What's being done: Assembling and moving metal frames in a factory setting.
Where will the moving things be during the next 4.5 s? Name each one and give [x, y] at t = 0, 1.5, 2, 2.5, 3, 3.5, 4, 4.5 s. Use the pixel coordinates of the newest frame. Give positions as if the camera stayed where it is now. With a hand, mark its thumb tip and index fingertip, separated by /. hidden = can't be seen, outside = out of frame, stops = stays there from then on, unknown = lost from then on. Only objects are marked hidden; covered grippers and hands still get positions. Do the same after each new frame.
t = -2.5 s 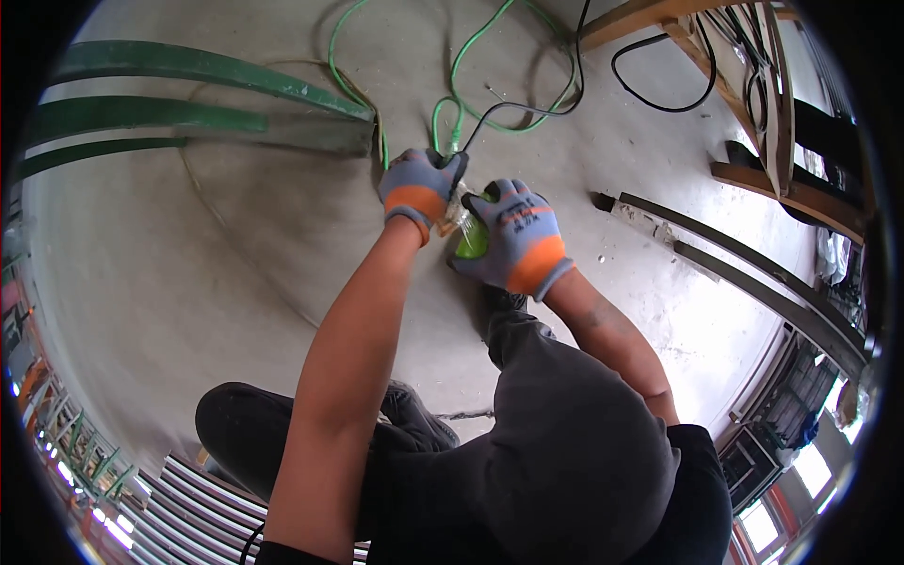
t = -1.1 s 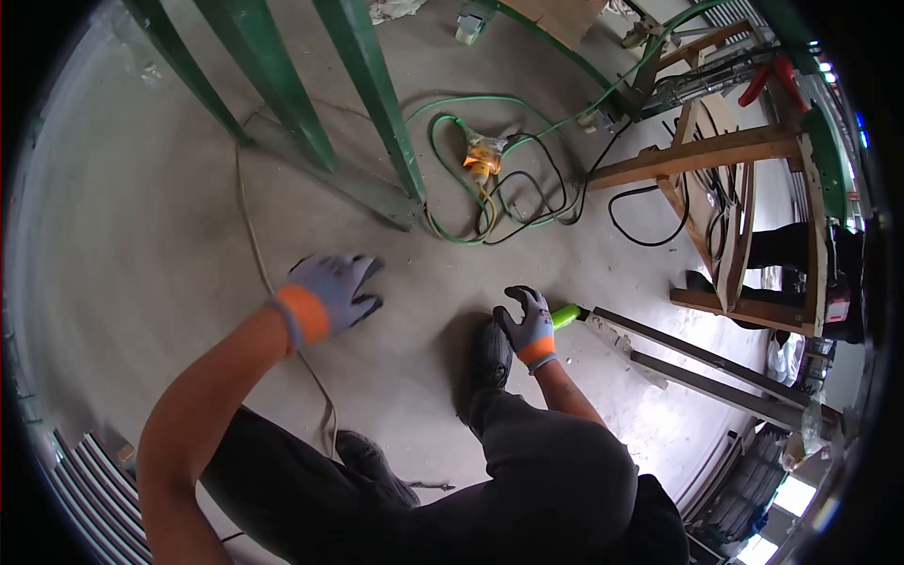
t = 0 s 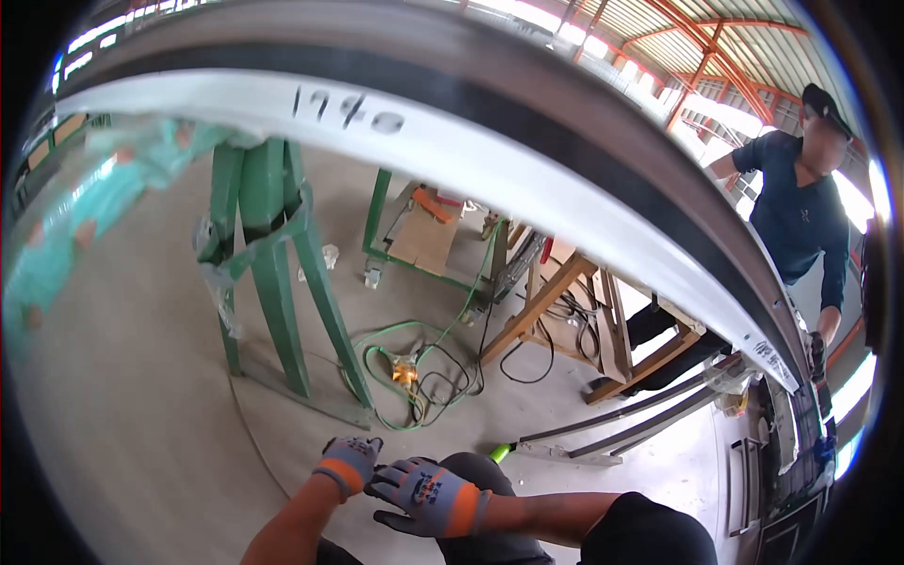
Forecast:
black corded electric drill: hidden hidden hidden [582, 25] [547, 77] [543, 89] outside hidden
left hand: [378, 467]/[371, 450] outside [391, 135]/[336, 79] [493, 203]/[458, 189] [478, 216]/[449, 193] [455, 208]/[446, 196] [438, 227]/[414, 215] [451, 203]/[420, 159]
right hand: [380, 512]/[377, 488] [705, 555]/[691, 545] [814, 425]/[788, 399] [668, 108]/[651, 115] [520, 133]/[546, 130] [507, 140]/[526, 144] [612, 50]/[610, 62] unknown

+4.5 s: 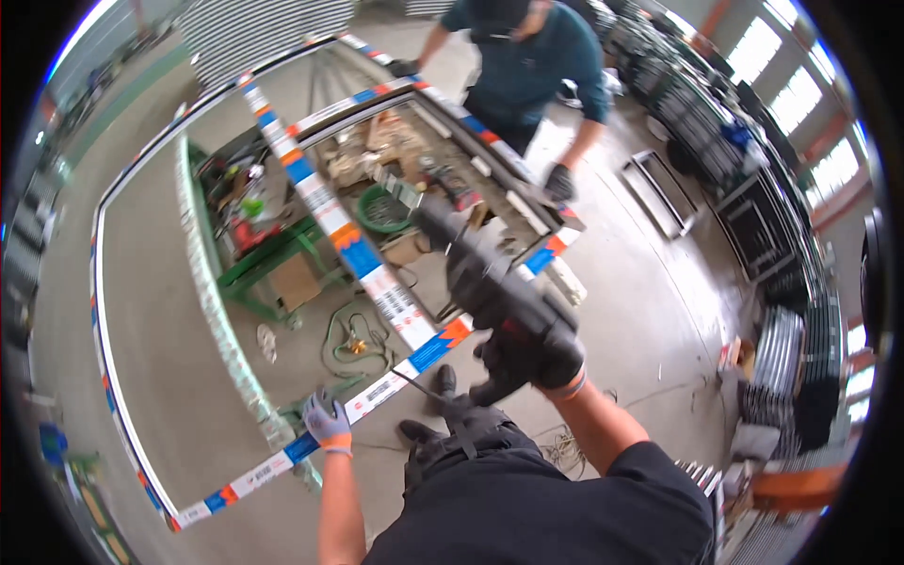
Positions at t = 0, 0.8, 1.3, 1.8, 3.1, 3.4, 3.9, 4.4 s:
black corded electric drill: [494, 294] [757, 303] [721, 212] [658, 145] [583, 153] [579, 157] [575, 161] [573, 164]
left hand: [339, 402]/[317, 393] [405, 321]/[394, 316] [441, 237]/[430, 236] [487, 259]/[473, 250] [516, 166]/[511, 160] stops
right hand: [510, 351]/[490, 315] [742, 356]/[719, 336] [712, 256]/[694, 254] [666, 190]/[647, 183] [606, 177]/[581, 183] [603, 172]/[579, 181] [598, 173]/[572, 176] [597, 171]/[569, 177]

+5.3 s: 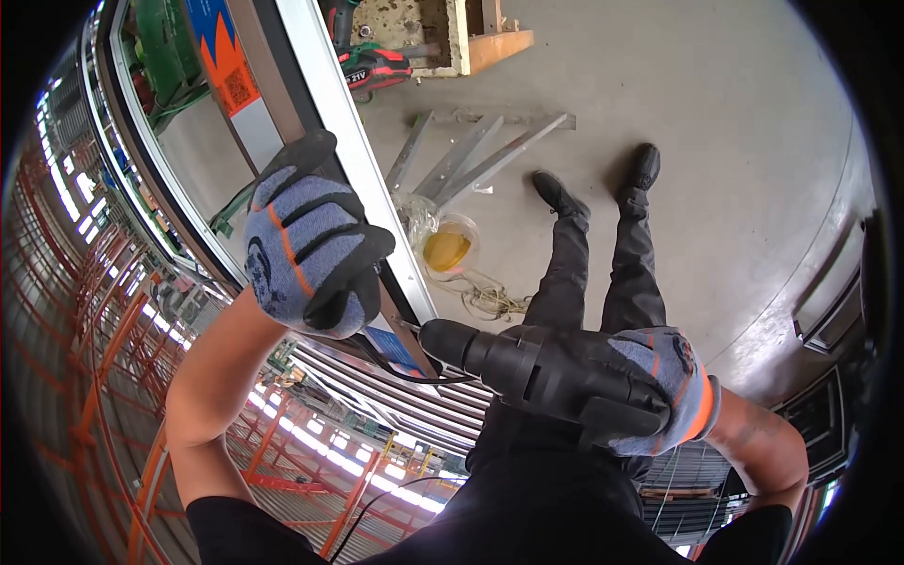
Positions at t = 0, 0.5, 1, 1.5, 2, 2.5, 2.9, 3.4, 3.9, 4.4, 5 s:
black corded electric drill: [551, 376] [549, 373] [546, 375] [543, 376] [542, 381] [533, 366] [538, 363] [531, 363] [536, 359] [524, 357] [524, 350]
left hand: [368, 254]/[373, 242] [369, 254]/[370, 244] [362, 252]/[371, 242] [359, 249]/[375, 242] [371, 257]/[380, 240] [362, 247]/[375, 235] [356, 244]/[377, 238] [353, 241]/[376, 238] [361, 240]/[383, 226] [361, 246]/[378, 230] [365, 229]/[385, 193]
right hand: [599, 437]/[581, 381] [598, 434]/[582, 364] [605, 415]/[577, 373] [599, 428]/[578, 385] [606, 434]/[579, 368] [597, 422]/[567, 357] [589, 415]/[568, 368] [586, 412]/[560, 360] [609, 416]/[571, 341] [585, 403]/[567, 354] [591, 386]/[559, 338]

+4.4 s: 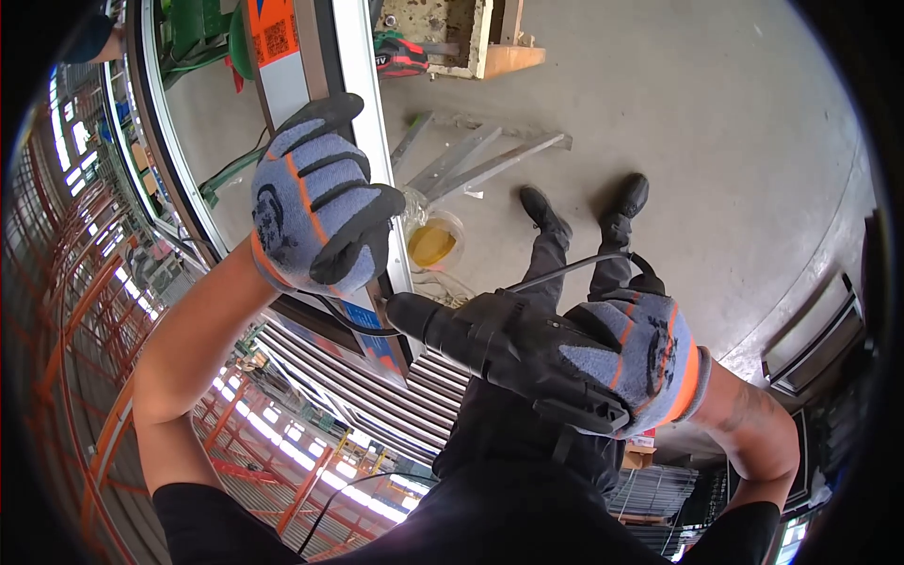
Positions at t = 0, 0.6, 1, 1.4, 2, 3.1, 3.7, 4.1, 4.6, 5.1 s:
black corded electric drill: [508, 350] [509, 343] [508, 341] [510, 339] [580, 311] [630, 326] [534, 355] [531, 362] [541, 345] [543, 347]
left hand: [364, 216]/[386, 201] [371, 200]/[399, 167] [372, 185]/[405, 150] [384, 186]/[411, 147] [441, 161]/[424, 143] [445, 190]/[434, 178] [395, 199]/[419, 165] [382, 213]/[404, 170] [389, 203]/[401, 166] [373, 181]/[400, 159]
right hand: [564, 403]/[553, 351] [571, 387]/[544, 336] [564, 395]/[536, 324] [576, 398]/[547, 321] [602, 386]/[616, 279] [608, 357]/[645, 299] [580, 416]/[572, 321] [578, 433]/[568, 340] [592, 410]/[575, 306] [594, 408]/[577, 310]

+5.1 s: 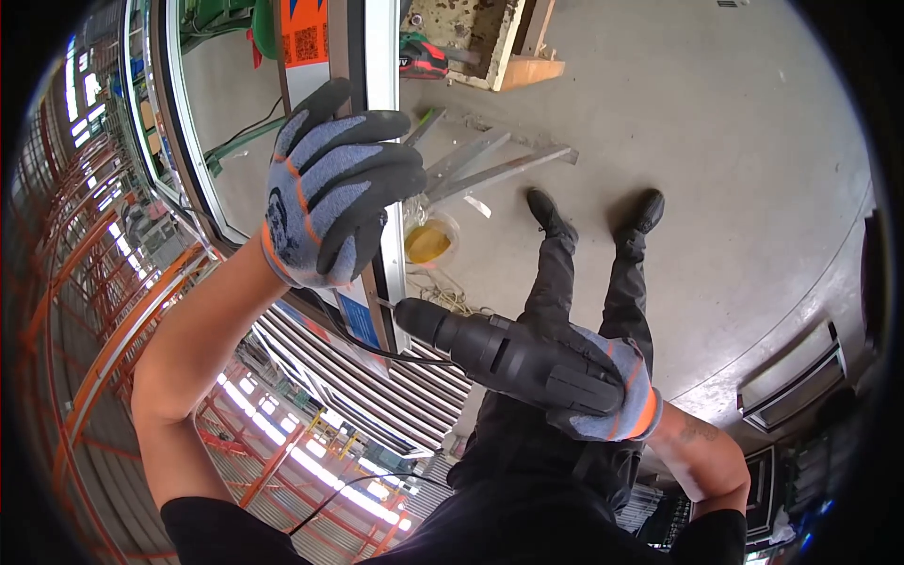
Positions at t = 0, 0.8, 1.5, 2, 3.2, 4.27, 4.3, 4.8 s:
black corded electric drill: [516, 357] [512, 359] [509, 365] [507, 364] [503, 358] [481, 353] [479, 350] [562, 372]
left hand: [377, 196]/[403, 176] [380, 206]/[406, 180] [377, 199]/[402, 171] [382, 202]/[403, 169] [377, 186]/[410, 182] [376, 202]/[410, 184] [374, 204]/[409, 185] [373, 184]/[408, 150]
right hand: [557, 419]/[551, 327] [556, 427]/[551, 333] [547, 427]/[548, 342] [545, 424]/[547, 347] [543, 420]/[531, 333] [535, 402]/[529, 357] [535, 398]/[527, 357] [601, 433]/[603, 349]

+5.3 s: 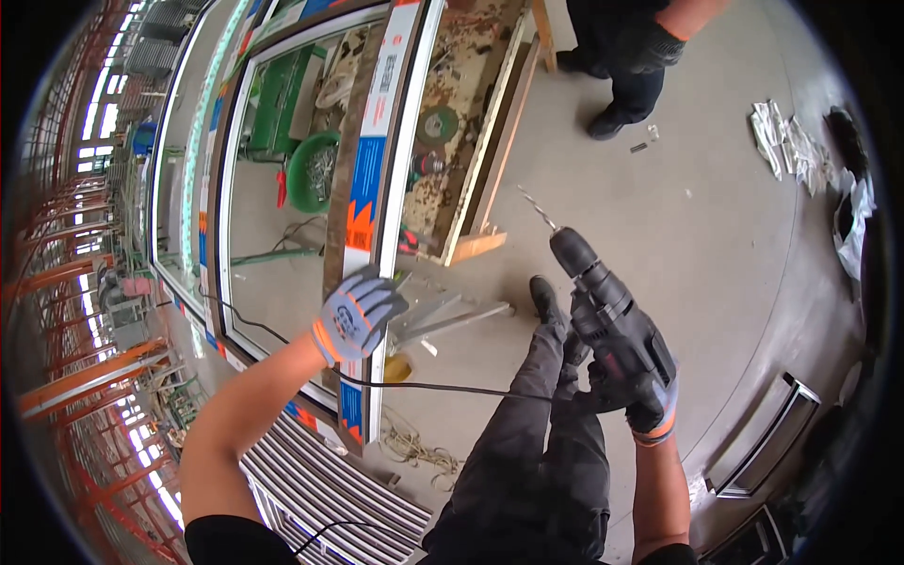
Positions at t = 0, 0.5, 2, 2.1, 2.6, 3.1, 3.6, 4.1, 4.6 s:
black corded electric drill: [612, 322] [558, 199] [509, 136] [507, 141] [519, 163] [511, 153] stops
left hand: [382, 327]/[400, 304] [386, 206]/[362, 158] [375, 192]/[350, 160] [376, 188]/[351, 160] [390, 186]/[364, 161] [388, 176]/[371, 153] [383, 198]/[356, 158] [384, 186]/[359, 160] [387, 180]/[365, 155]
right hand: [633, 372]/[625, 332] [600, 238]/[590, 192] [572, 165]/[534, 120] [574, 164]/[537, 127] [573, 183]/[549, 147] [568, 174]/[543, 133] [575, 168]/[543, 140] [570, 168]/[538, 124] [565, 162]/[535, 128]

